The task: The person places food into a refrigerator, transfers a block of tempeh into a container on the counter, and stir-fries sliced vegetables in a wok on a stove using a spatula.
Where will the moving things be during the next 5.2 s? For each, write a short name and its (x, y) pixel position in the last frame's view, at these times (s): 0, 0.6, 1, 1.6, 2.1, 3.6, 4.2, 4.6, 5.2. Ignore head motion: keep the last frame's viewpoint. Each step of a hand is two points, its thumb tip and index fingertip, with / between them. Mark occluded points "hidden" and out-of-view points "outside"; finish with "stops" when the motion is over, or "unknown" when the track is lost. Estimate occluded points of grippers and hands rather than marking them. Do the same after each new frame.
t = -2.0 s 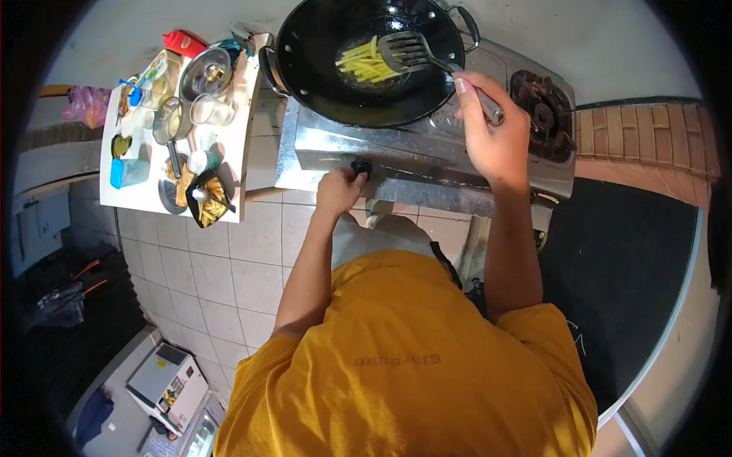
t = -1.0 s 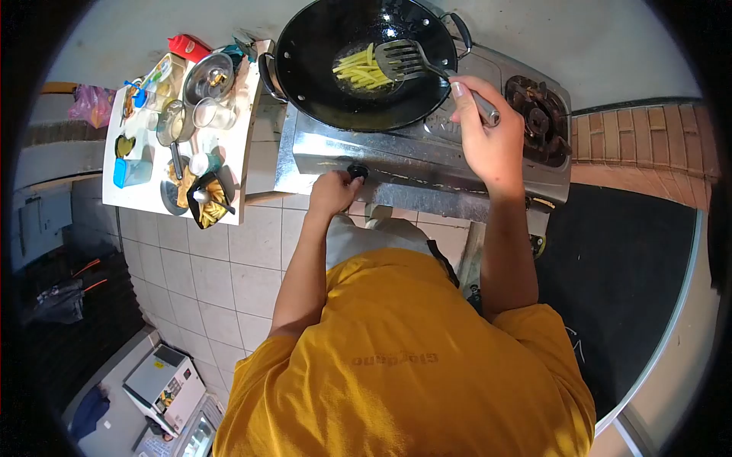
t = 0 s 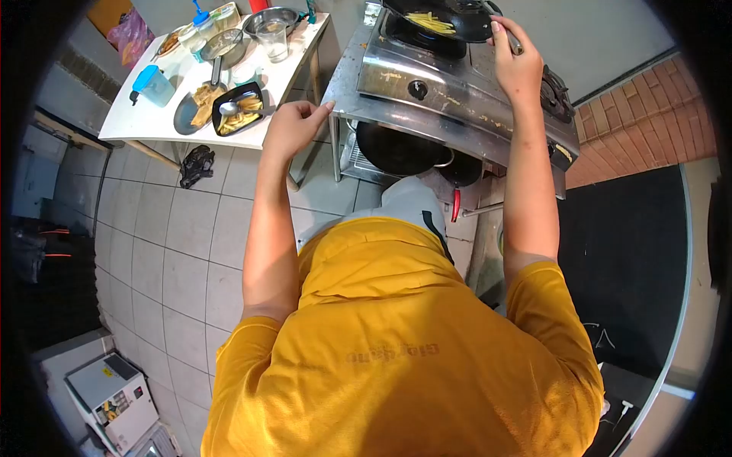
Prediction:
slotted metal spatula: (485, 9) (481, 10) outside outside outside outside outside outside outside
pale green vegetable strips: (430, 22) (428, 21) (421, 21) (419, 10) (423, 19) outside outside outside outside
left hand: (331, 106)/(316, 125) (353, 79)/(341, 97) (370, 9)/(367, 22) outside outside stops
right hand: (494, 25)/(493, 20) (494, 27)/(491, 23) (477, 2)/(475, 1) outside outside outside outside outside outside

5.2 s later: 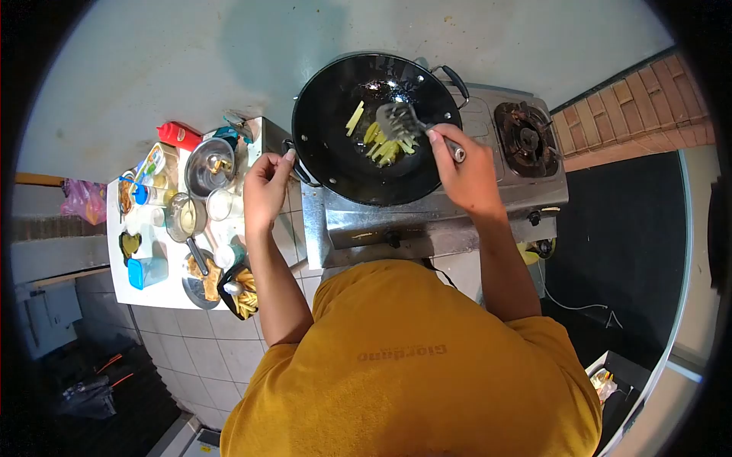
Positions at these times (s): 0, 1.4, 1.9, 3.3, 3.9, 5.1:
slotted metal spatula: (419, 126) (443, 107) (415, 124) (413, 116) (412, 110) (410, 109)
right hand: (436, 137)/(435, 133) (450, 106)/(453, 106) (430, 92)/(432, 105) (428, 109)/(431, 114) (423, 109)/(428, 112) (431, 120)/(431, 119)

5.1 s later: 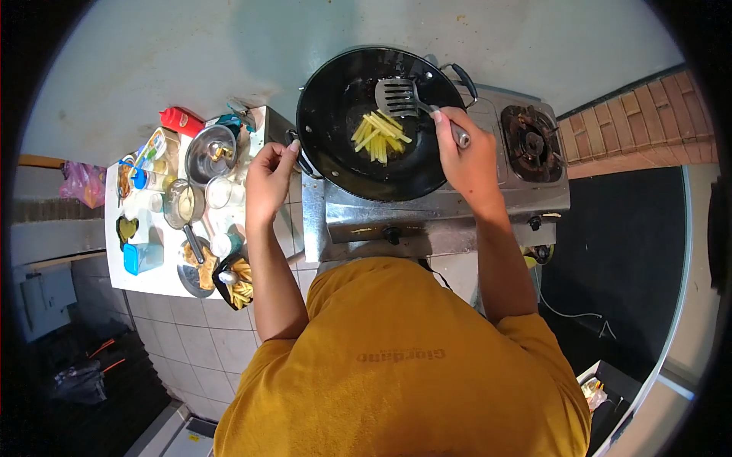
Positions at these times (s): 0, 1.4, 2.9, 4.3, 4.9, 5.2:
slotted metal spatula: (419, 105) (408, 127) (424, 107) (407, 131) (412, 123) (396, 135)
pale green vegetable strips: (381, 135) (371, 136) (382, 130) (384, 122) (377, 128) (390, 123)
right hand: (439, 117)/(440, 117) (428, 135)/(429, 135) (433, 126)/(434, 123) (425, 147)/(426, 142) (421, 138)/(423, 131) (408, 150)/(409, 144)

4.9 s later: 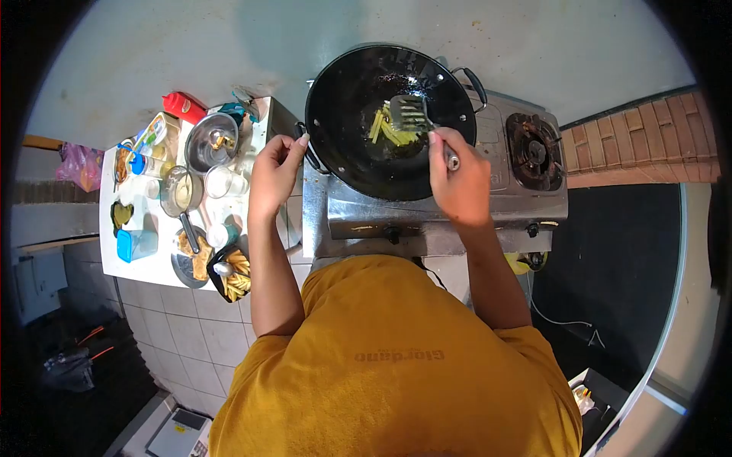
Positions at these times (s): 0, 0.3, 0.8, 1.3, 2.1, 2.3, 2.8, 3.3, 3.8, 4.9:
slotted metal spatula: (427, 125) (409, 135) (432, 118) (432, 122) (440, 104) (444, 116) (435, 120) (434, 125) (423, 130) (429, 156)
right hand: (434, 140)/(436, 133) (421, 151)/(422, 145) (452, 134)/(452, 131) (453, 143)/(452, 140) (451, 132)/(448, 128) (458, 134)/(457, 131) (453, 143)/(451, 140) (448, 145)/(445, 141) (440, 148)/(438, 143) (460, 198)/(458, 185)

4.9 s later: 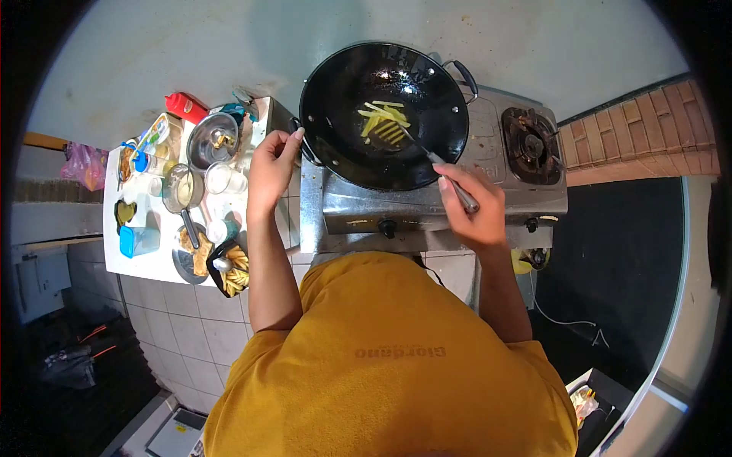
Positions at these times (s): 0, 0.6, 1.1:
slotted metal spatula: (414, 142) (415, 159) (415, 179)
left hand: (300, 134)/(296, 150) (284, 152)/(285, 168) (256, 231)/(260, 244)
right hand: (448, 183)/(445, 169) (430, 213)/(436, 189) (420, 225)/(437, 194)

